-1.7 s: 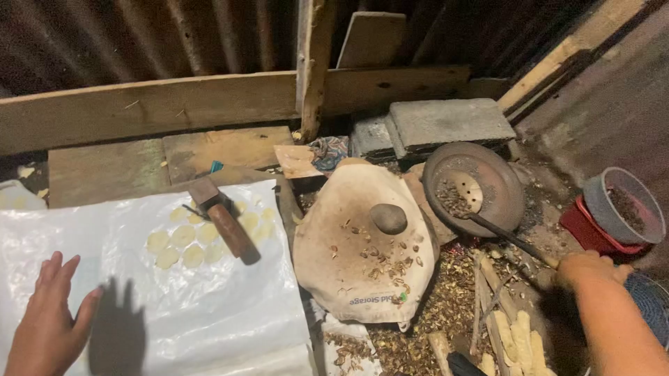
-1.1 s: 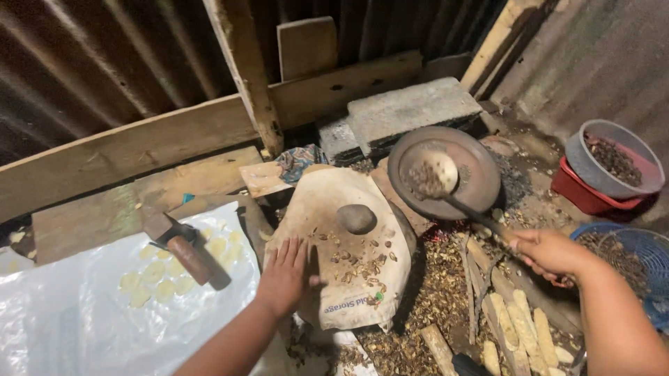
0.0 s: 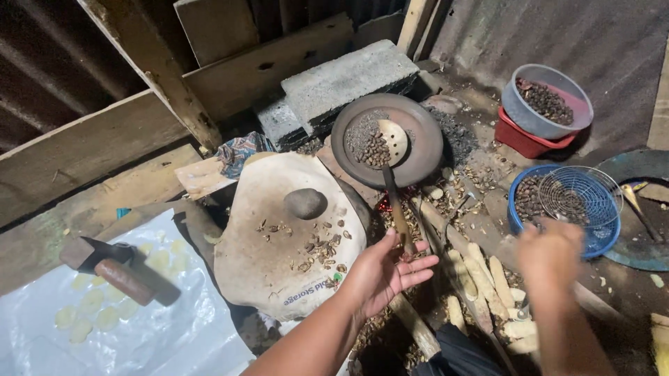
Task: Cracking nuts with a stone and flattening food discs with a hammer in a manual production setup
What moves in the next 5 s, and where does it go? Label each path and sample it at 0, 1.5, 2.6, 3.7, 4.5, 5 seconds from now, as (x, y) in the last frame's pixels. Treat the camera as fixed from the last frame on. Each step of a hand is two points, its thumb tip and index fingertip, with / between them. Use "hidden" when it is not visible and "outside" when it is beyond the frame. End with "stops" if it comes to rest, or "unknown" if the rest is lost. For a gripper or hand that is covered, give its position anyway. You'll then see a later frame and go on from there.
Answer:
perforated metal spatula with wooden handle: (391, 186) (394, 191) (417, 168) (432, 159) (415, 165) (409, 166)
wire mesh strainer with metal handle: (568, 216) (286, 137) (361, 176) (337, 168) (353, 177) (351, 181)
batch of roasted brown nuts: (374, 149) (373, 160) (392, 143) (352, 141) hidden hidden
left hand: (388, 230)/(414, 235) (291, 226)/(289, 235) (346, 221)/(355, 226) (331, 215)/(335, 223) (341, 227)/(341, 234) (326, 260)/(335, 286)
right hand: (530, 231)/(542, 226) (429, 219)/(427, 213) (452, 238)/(446, 201) (467, 214)/(469, 188) (454, 200)/(435, 203) (412, 245)/(401, 223)

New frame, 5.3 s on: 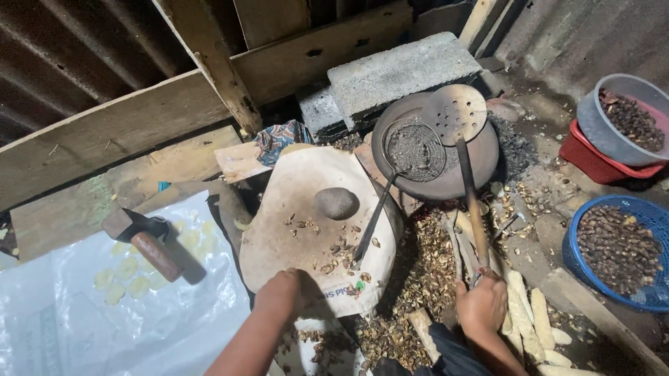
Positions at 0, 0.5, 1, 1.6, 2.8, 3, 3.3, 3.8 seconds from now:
wire mesh strainer with metal handle: (394, 176) (394, 176) (394, 176) (394, 176) (444, 184) stops
stick of firewood: (466, 256) (458, 235) (459, 239) hidden hidden hidden hidden hidden
left hand: (304, 299)/(293, 286) (309, 305)/(296, 284) (312, 305)/(295, 284) (318, 273)/(302, 284) (339, 262)/(338, 246) (370, 313)/(379, 301) (387, 320)/(394, 318) (366, 226)/(370, 215)
right hand: (460, 279)/(481, 285) (458, 255)/(464, 251) (484, 255)/(495, 265) (448, 229)/(446, 229) (499, 265)/(489, 233) (474, 199)/(475, 210) (424, 161)/(448, 155) (435, 169)/(435, 171)

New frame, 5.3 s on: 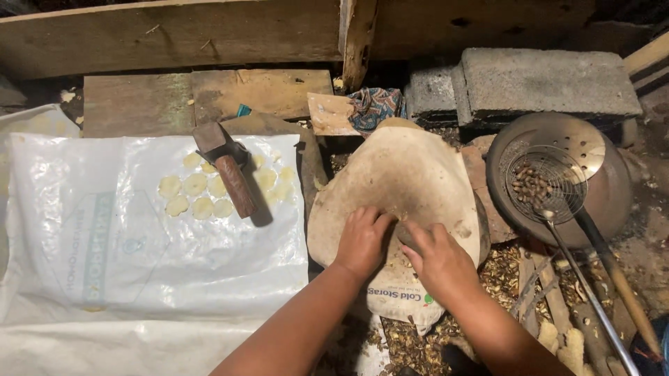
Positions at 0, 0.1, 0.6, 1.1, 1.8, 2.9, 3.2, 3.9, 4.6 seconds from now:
rounded gray stone: (411, 232) (415, 228) (416, 239) (418, 228) (403, 220) (397, 220) (395, 226) (387, 228) (377, 205)
left hand: (389, 230)/(393, 219) (389, 230)/(394, 221) (397, 232)/(393, 221) (377, 230)/(379, 219) (373, 233)/(374, 221) (366, 231)/(369, 218) (376, 235)/(367, 229) (366, 230)/(358, 202) (354, 234)/(352, 232)
right hand: (404, 248)/(408, 220) (408, 241)/(413, 214) (410, 248)/(419, 222) (410, 236)/(422, 215) (395, 232)/(400, 207) (393, 229)/(398, 203) (392, 239)/(397, 212) (386, 238)/(390, 215) (375, 211)/(375, 193)

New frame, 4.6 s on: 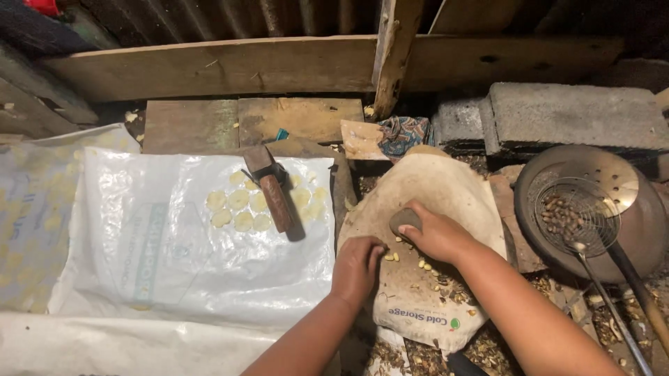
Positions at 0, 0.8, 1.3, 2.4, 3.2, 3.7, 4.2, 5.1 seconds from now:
rounded gray stone: (407, 222) (405, 225) (439, 210) (445, 219) stops
small handful of nuts with pale kernels: (392, 256) (392, 256) (392, 256) (410, 253) (408, 256) (412, 270) (402, 258) hidden
left hand: (382, 249)/(380, 248) (388, 246)/(380, 236) (389, 249)/(386, 244) (406, 252)/(411, 244) (373, 230)/(385, 245) (408, 254)/(414, 263) (396, 237)/(407, 242) (385, 276)/(382, 270)
right hand: (405, 228)/(405, 211) (405, 234)/(407, 213) (437, 228)/(429, 201) (428, 273)/(431, 267) (426, 268)/(414, 258) (415, 271)/(405, 264) (462, 247)/(454, 244) (413, 265)/(411, 256)

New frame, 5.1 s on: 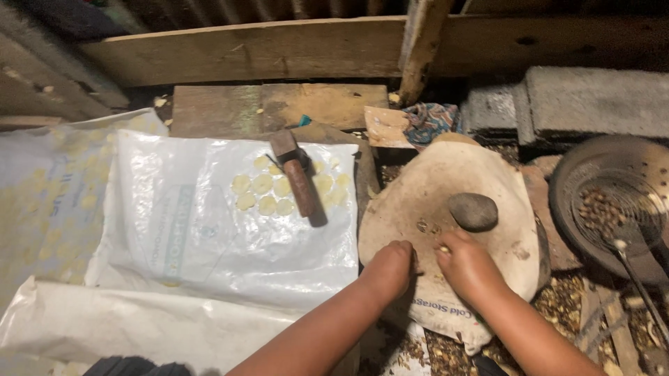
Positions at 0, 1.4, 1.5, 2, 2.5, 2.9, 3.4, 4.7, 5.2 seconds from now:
square-headed hammer with wooden handle: (293, 168) (266, 125) (224, 87) (233, 122) (195, 103) (219, 135) (230, 160) (214, 162) (217, 157)
small handful of nuts with pale kernels: hidden (236, 158) (232, 161) (209, 174) (206, 181) (203, 186) (199, 193) (194, 210) hidden
left hand: (408, 266)/(405, 259) (241, 157)/(242, 158) (243, 153)/(242, 154) (213, 175)/(213, 174) (237, 178)/(231, 172) (216, 197)/(207, 185) (204, 195)/(198, 179) (200, 209)/(199, 206) (214, 209)/(214, 203)
right hand: (439, 256)/(436, 247) (271, 141)/(289, 145) (234, 103)/(243, 95) (238, 138)/(263, 134) (209, 123)/(205, 102) (226, 153)/(252, 145) (236, 173)/(257, 167) (220, 181)/(243, 169) (225, 180)/(236, 180)

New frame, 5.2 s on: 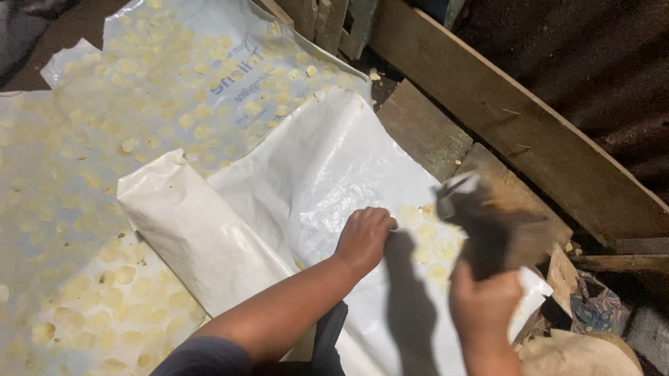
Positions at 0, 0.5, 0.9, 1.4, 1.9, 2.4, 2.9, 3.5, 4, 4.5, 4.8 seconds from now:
square-headed hammer with wooden handle: (491, 238) (445, 229) (440, 232) (461, 210) (407, 220) (468, 185) (467, 172) (411, 190) (431, 262) (450, 316) (450, 316)
left hand: (388, 232)/(393, 227) (365, 228)/(369, 219) (360, 227)/(371, 224) (370, 218)/(376, 212) (350, 221)/(361, 218) (375, 203)/(383, 178) (376, 206)/(382, 188) (366, 223)/(362, 199) (385, 202)/(371, 172) (394, 190)/(385, 151) (485, 243)/(540, 205)
right hand: (465, 253)/(473, 260) (438, 244)/(454, 241) (433, 247)/(450, 251) (438, 236)/(451, 229) (402, 236)/(417, 239) (444, 192)/(452, 201) (446, 192)/(460, 200) (406, 199)/(425, 204) (422, 281)/(435, 278) outside outside

